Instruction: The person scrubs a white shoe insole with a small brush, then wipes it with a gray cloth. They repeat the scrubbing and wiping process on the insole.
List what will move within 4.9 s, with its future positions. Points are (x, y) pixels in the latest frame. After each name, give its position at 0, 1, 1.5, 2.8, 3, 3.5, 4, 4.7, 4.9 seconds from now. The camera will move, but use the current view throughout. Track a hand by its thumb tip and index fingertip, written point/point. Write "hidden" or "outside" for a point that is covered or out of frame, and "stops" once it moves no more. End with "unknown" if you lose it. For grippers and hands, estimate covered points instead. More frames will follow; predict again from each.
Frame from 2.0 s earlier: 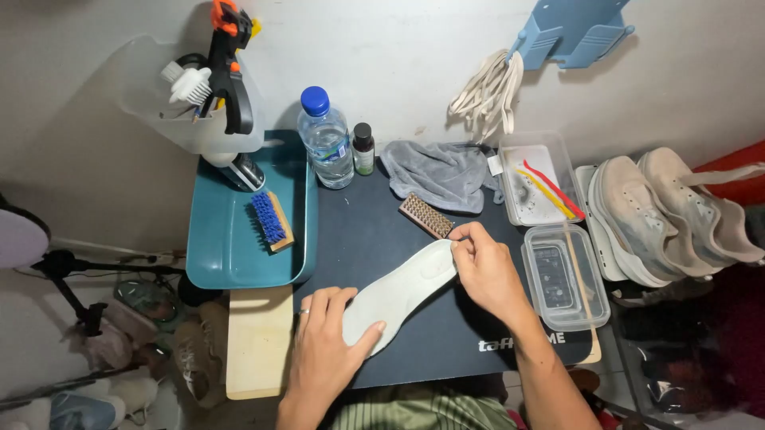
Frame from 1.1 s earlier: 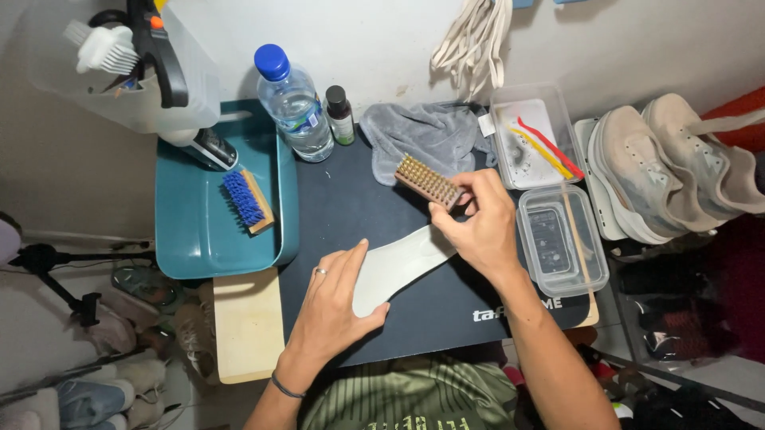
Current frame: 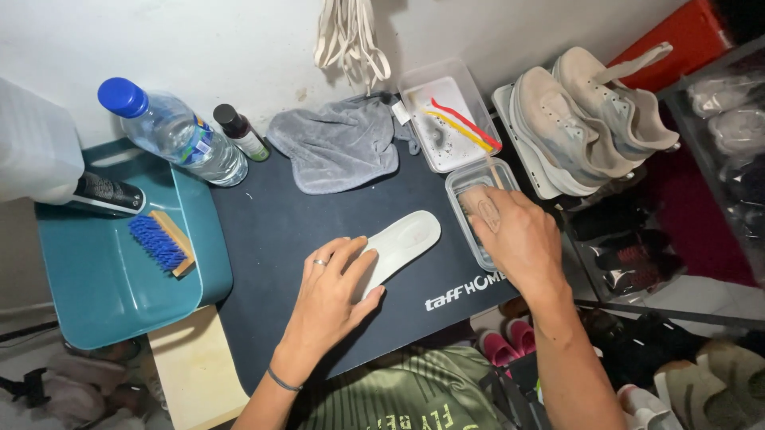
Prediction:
white shoe insole: (390, 252) (392, 254) (392, 253) (350, 271) (345, 273) (344, 272) (349, 266) stops
small wooden brush with pale bristles: (480, 209) (481, 211) (483, 212) (386, 246) (370, 252) (366, 251) (371, 259) (386, 244) (397, 237)
left hand: (379, 287)/(372, 259) (380, 289)/(372, 255) (383, 288)/(373, 250) (355, 297)/(329, 270) (355, 298)/(327, 270) (357, 295)/(325, 270) (349, 293)/(324, 268) (357, 294)/(324, 270) (357, 295)/(325, 270)
right hand: (477, 219)/(484, 194) (479, 226)/(486, 198) (480, 227)/(483, 195) (370, 254)/(376, 238) (358, 257)/(360, 247) (356, 251)/(354, 242) (352, 279)/(357, 261) (372, 250)/(375, 240) (382, 238)/(389, 227)

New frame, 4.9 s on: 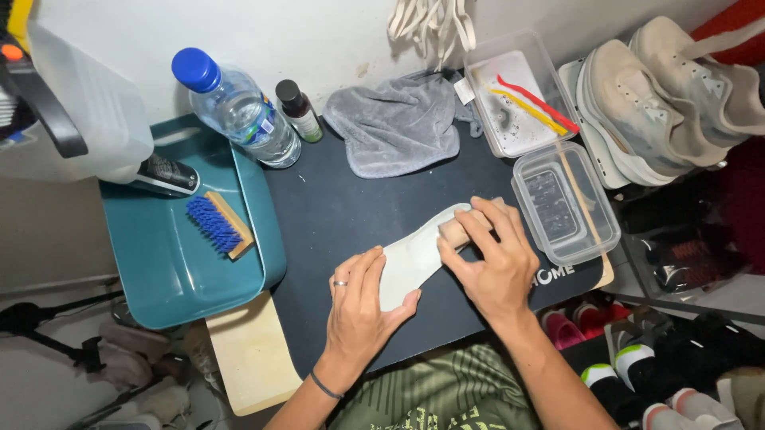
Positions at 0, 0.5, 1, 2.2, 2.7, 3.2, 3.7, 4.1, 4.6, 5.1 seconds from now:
white shoe insole: (414, 257) (413, 260) (414, 256) (392, 276) (395, 274) (399, 270) (410, 259) (417, 256) (414, 257) (393, 278)
small wooden brush with pale bristles: (464, 227) (459, 221) (459, 234) (415, 246) (428, 237) (436, 233) (456, 235) (459, 252) (454, 254) (425, 240)
right hand: (447, 228)/(457, 217) (439, 224)/(449, 210) (445, 243)/(448, 230) (390, 261)/(399, 243) (404, 250)/(412, 234) (410, 243)/(417, 226) (432, 245)/(437, 229) (440, 262)/(446, 246) (438, 260)/(442, 250) (401, 249)/(410, 231)

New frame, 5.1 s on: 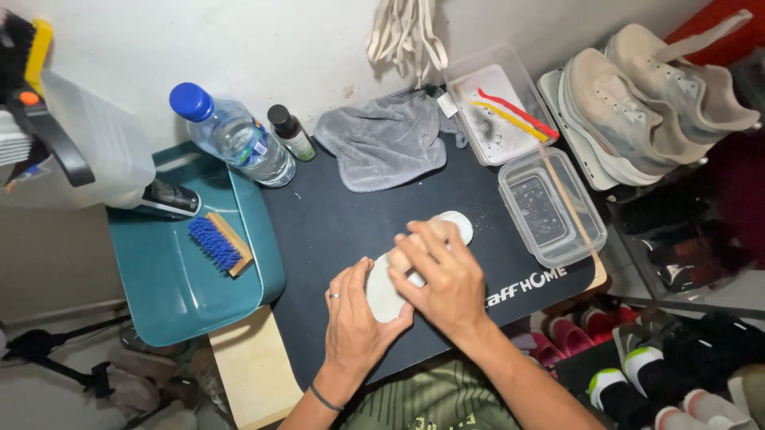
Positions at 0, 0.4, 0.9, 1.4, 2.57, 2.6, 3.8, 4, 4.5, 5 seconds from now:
white shoe insole: (387, 287) (400, 274) (410, 265) (412, 266) (387, 283) (387, 282) (392, 283) (403, 270) (406, 267) (410, 267)
small wooden brush with pale bristles: (414, 248) (438, 232) (462, 243) (465, 238) (415, 265) (417, 267) (431, 233) (451, 220) (451, 233) (464, 244)
right hand: (391, 258)/(399, 240) (412, 242)/(421, 223) (439, 253)/(444, 238) (442, 244)/(451, 231) (404, 272)/(408, 256) (398, 287)/(400, 272) (405, 239)/(413, 225) (425, 226)/(434, 211) (433, 244)/(438, 228) (448, 252)/(449, 241)

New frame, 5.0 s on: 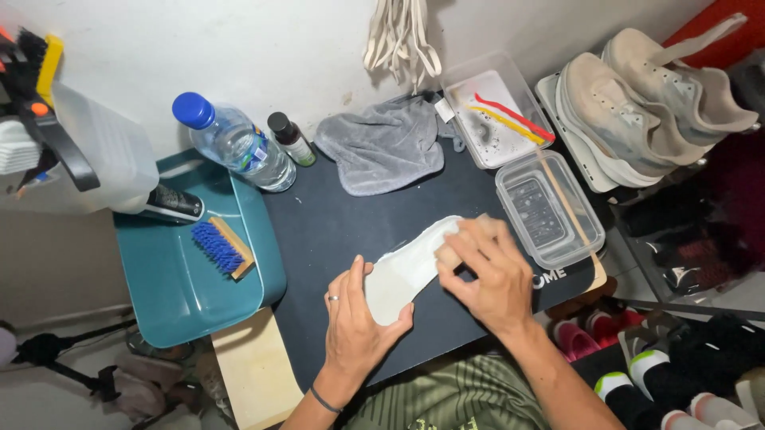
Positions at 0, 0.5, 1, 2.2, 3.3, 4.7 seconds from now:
white shoe insole: (409, 268) (407, 268) (387, 285) (408, 269) (388, 289) (401, 266)
small wooden brush with pale bristles: (461, 245) (452, 247) (417, 254) (454, 253) (418, 239) (425, 279)
right hand: (446, 253)/(446, 241) (440, 255)/(440, 241) (396, 262)/(399, 248) (434, 261)/(437, 248) (403, 246)/(398, 236) (403, 298)/(409, 285)

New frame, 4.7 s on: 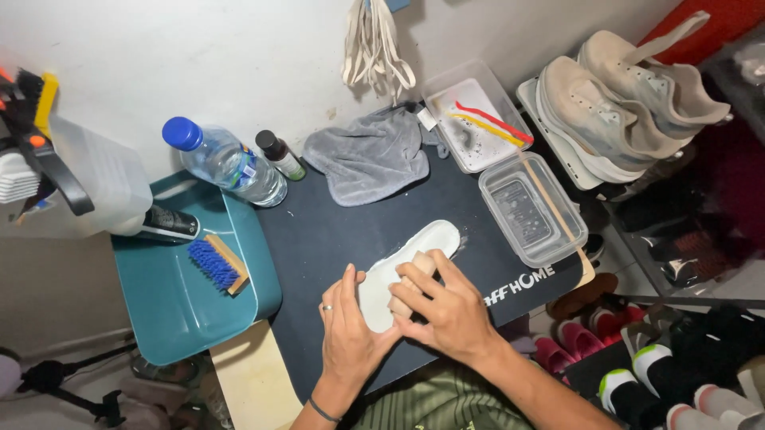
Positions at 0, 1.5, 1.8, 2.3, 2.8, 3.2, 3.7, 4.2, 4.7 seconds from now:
white shoe insole: (390, 272) (393, 276) (394, 276) (397, 275) (392, 278) (385, 273) (387, 276) (377, 293) (384, 282)
small wooden brush with pale bristles: (411, 283) (435, 240) (435, 248) (447, 237) (434, 227) (410, 275) (416, 266) (405, 248) (423, 232)
left hand: (410, 311)/(349, 270) (399, 311)/(348, 270) (400, 310)/(348, 270) (400, 309)/(348, 270) (399, 310)/(347, 270) (406, 310)/(347, 270) (395, 311)/(347, 270) (397, 312)/(346, 270) (400, 309)/(332, 271)
right hand: (391, 303)/(396, 291) (416, 247)/(416, 237) (413, 257)/(414, 247) (427, 242)/(428, 234) (417, 234)/(415, 222) (391, 291)/(394, 284) (398, 276)/(396, 269) (383, 256)/(385, 243) (396, 240)/(405, 225)

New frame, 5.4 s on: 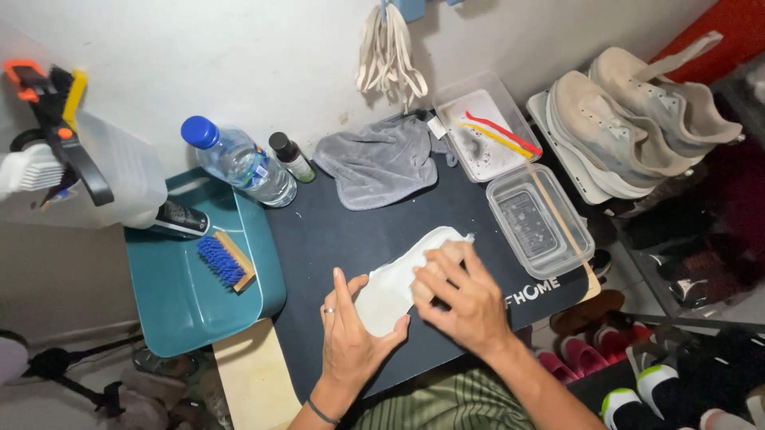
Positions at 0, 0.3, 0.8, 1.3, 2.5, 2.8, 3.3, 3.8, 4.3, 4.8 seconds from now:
white shoe insole: (400, 278) (407, 278) (397, 280) (376, 304) (369, 302) (375, 295) (375, 290) (375, 291) (358, 341) (360, 318)
small wooden brush with pale bristles: (434, 272) (460, 257) (433, 264) (402, 273) (309, 217) (303, 221) stops
gray cloth: (379, 161) (379, 161) (379, 161) (379, 161) (379, 161) (379, 161) (373, 163) (387, 194) (369, 286) (394, 264)
left hand: (408, 313)/(337, 275) (408, 316)/(344, 271) (405, 319)/(349, 269) (405, 330)/(357, 270) (381, 343)/(316, 295) (386, 337)/(327, 286) (384, 335)/(320, 291) (384, 336)/(319, 292) (388, 332)/(309, 288) (385, 330)/(330, 285)
right hand: (414, 286)/(415, 274) (444, 262)/(442, 256) (416, 274)/(413, 264) (382, 284)/(386, 274) (318, 230)/(340, 211) (312, 251)/(333, 228) (396, 182)/(419, 135) (418, 211)/(430, 199) (338, 321)/(330, 298) (371, 283)/(370, 272)

